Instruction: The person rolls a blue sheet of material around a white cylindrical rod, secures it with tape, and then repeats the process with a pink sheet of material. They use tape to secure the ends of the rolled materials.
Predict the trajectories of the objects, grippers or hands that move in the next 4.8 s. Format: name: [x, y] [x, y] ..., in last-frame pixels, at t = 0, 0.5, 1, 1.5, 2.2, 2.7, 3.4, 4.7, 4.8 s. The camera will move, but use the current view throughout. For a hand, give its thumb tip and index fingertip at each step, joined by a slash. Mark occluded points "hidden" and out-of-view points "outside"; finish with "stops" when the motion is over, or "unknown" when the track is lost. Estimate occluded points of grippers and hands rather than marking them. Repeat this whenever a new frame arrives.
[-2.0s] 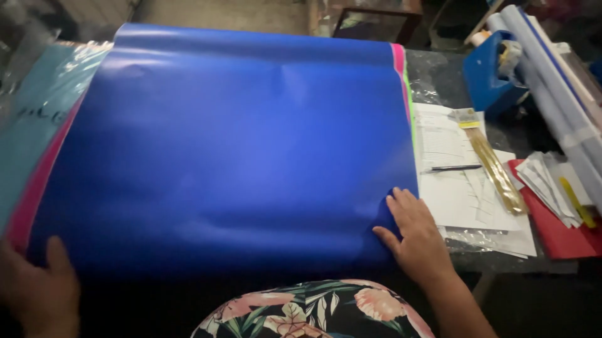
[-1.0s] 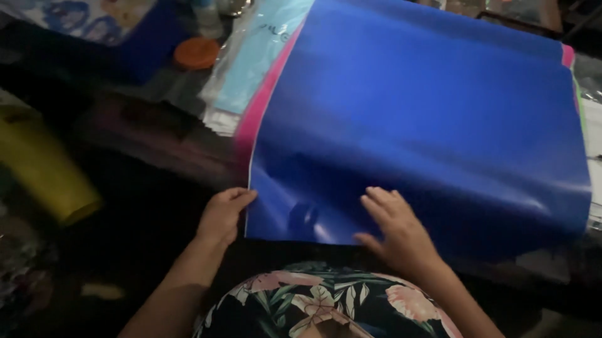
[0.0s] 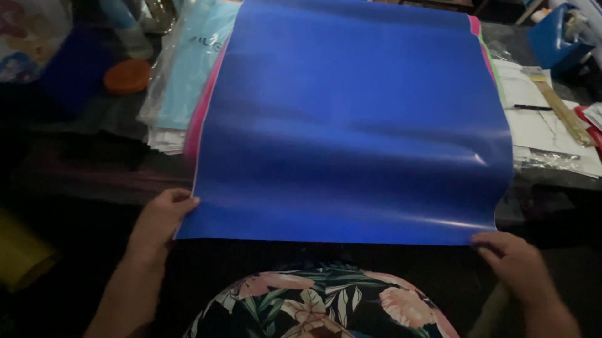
blue sheet with white backing: [348, 127] [344, 112] [352, 104] [361, 101] [359, 107] [362, 107] [360, 110] [363, 95] [364, 95]
left hand: [196, 200]/[193, 197] [189, 200]/[129, 146] [337, 163]/[341, 160] [335, 178]/[336, 176] [269, 191]/[283, 168] [356, 211]/[349, 193] [341, 212]/[335, 195] [279, 179]/[290, 155] [293, 167]/[301, 158]
right hand: [481, 250]/[473, 241] [531, 214]/[529, 213] [500, 198]/[489, 192] [397, 189]/[393, 179] [397, 211]/[397, 197] [409, 209]/[393, 191] [408, 214]/[396, 199] [423, 198]/[400, 175] [429, 198]/[401, 172]

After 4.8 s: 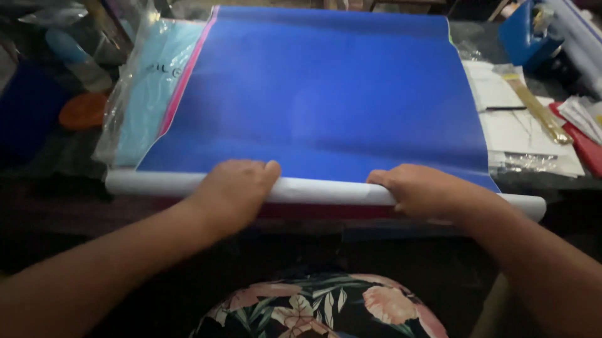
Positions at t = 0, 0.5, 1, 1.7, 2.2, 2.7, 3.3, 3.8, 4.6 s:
blue sheet with white backing: [325, 111] [336, 81] [349, 53] [328, 70] [333, 74] [337, 69] [325, 72] [342, 72] [323, 67]
left hand: [259, 190]/[267, 181] [253, 158]/[258, 146] [249, 104]/[254, 107] [257, 147]/[264, 139] [267, 143]/[275, 132] [274, 128]/[282, 121] [275, 149]/[280, 138] [267, 121]/[270, 116] [260, 125]/[266, 120]
right hand: [400, 212]/[371, 186] [426, 160]/[403, 140] [447, 127]/[426, 113] [425, 130]/[414, 120] [426, 143]/[413, 134] [429, 129]/[418, 122] [424, 115]/[421, 113] [415, 147]/[409, 132] [417, 119]/[413, 115]

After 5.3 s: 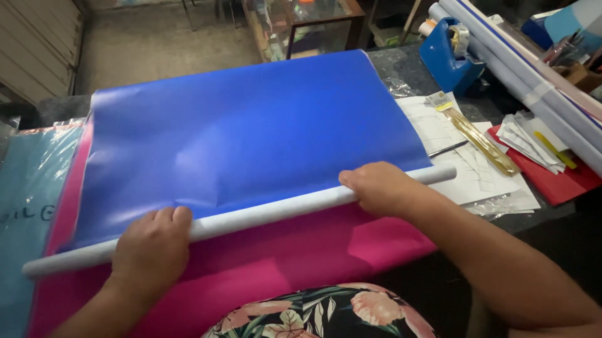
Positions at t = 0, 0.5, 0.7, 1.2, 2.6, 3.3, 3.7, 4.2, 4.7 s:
blue sheet with white backing: [246, 150] [234, 156] [245, 157] [246, 154] [247, 155] [261, 140] [253, 139] [243, 148] [260, 136]
left hand: [172, 232]/[178, 231] [181, 253]/[185, 244] [182, 247]/[186, 242] [178, 236]/[182, 233] [176, 257]/[184, 244] [181, 218]/[187, 206] [180, 235]/[183, 205] [192, 246]/[192, 233] [172, 216]/[170, 201]
right hand: [367, 194]/[357, 189] [362, 179]/[356, 178] [366, 192]/[354, 183] [366, 192]/[359, 188] [367, 177]/[363, 179] [364, 161]/[361, 157] [361, 173]/[357, 165] [364, 153]/[361, 152] [364, 170]/[363, 165]

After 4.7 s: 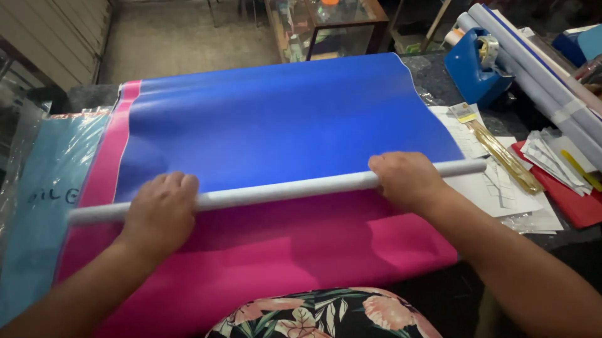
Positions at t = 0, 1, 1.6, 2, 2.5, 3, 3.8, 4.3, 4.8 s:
blue sheet with white backing: [280, 136] [271, 140] [265, 141] [271, 137] [279, 132] [274, 135] [267, 134] [271, 135] [271, 135]
left hand: [188, 208]/[187, 193] [183, 215]/[188, 206] [198, 231]/[201, 214] [192, 219]/[199, 195] [189, 198]/[188, 193] [191, 208]/[193, 194] [178, 202]/[184, 197] [187, 211]/[189, 196] [189, 210]/[188, 197]
right hand: [382, 177]/[381, 173] [390, 169]/[381, 169] [385, 166]/[379, 161] [382, 160]/[380, 160] [386, 187]/[378, 175] [384, 180]/[381, 170] [382, 175]/[375, 169] [383, 174]/[379, 168] [380, 184]/[377, 171]

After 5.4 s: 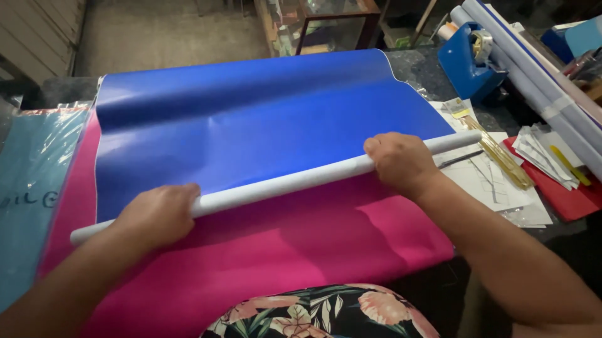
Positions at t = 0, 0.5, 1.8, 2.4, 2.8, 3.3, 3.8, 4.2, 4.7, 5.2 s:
blue sheet with white backing: [262, 133] [266, 128] [264, 134] [273, 133] [266, 135] [263, 136] [258, 133] [261, 136] [283, 145] [288, 154]
left hand: [186, 216]/[192, 200] [190, 197]/[185, 194] [212, 227]/[201, 207] [200, 210]/[191, 203] [205, 220]/[193, 209] [199, 223]/[195, 210] [206, 216]/[193, 205] [208, 220]/[200, 205] [189, 209]/[191, 192] [199, 212]/[193, 202]
right hand: [376, 152]/[377, 153] [375, 172]/[370, 161] [378, 161]/[374, 155] [372, 185]/[365, 177] [368, 177]/[365, 165] [375, 163]/[368, 162] [367, 163]/[361, 154] [366, 164]/[364, 153] [364, 203]/[356, 180] [370, 198]/[365, 178]

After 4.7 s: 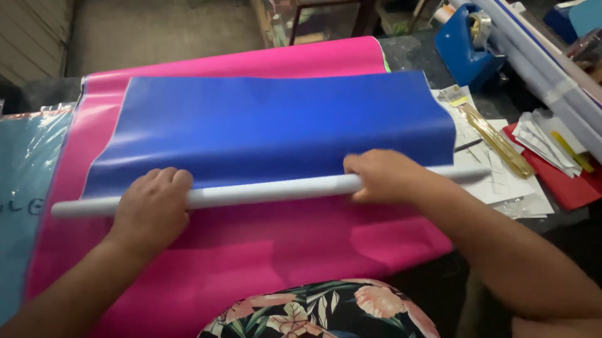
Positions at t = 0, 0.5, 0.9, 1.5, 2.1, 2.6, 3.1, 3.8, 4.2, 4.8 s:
blue sheet with white backing: [273, 141] [278, 150] [268, 152] [273, 158] [266, 170] [256, 180] [259, 181] [258, 192] [258, 191] [255, 207]
left hand: [180, 210]/[181, 193] [189, 213]/[183, 203] [185, 213]/[179, 200] [190, 224]/[193, 200] [211, 228]/[198, 203] [219, 227]/[202, 205] [215, 226]/[219, 211] [223, 234]/[211, 207] [222, 230]/[229, 202] [225, 241]/[210, 225]
right hand: [358, 198]/[349, 173] [364, 192]/[358, 172] [368, 197]/[362, 183] [369, 211]/[362, 196] [365, 188]/[364, 168] [350, 196]/[355, 180] [351, 196]/[350, 187] [347, 185]/[347, 187] [344, 201]/[344, 186] [346, 185]/[350, 190]

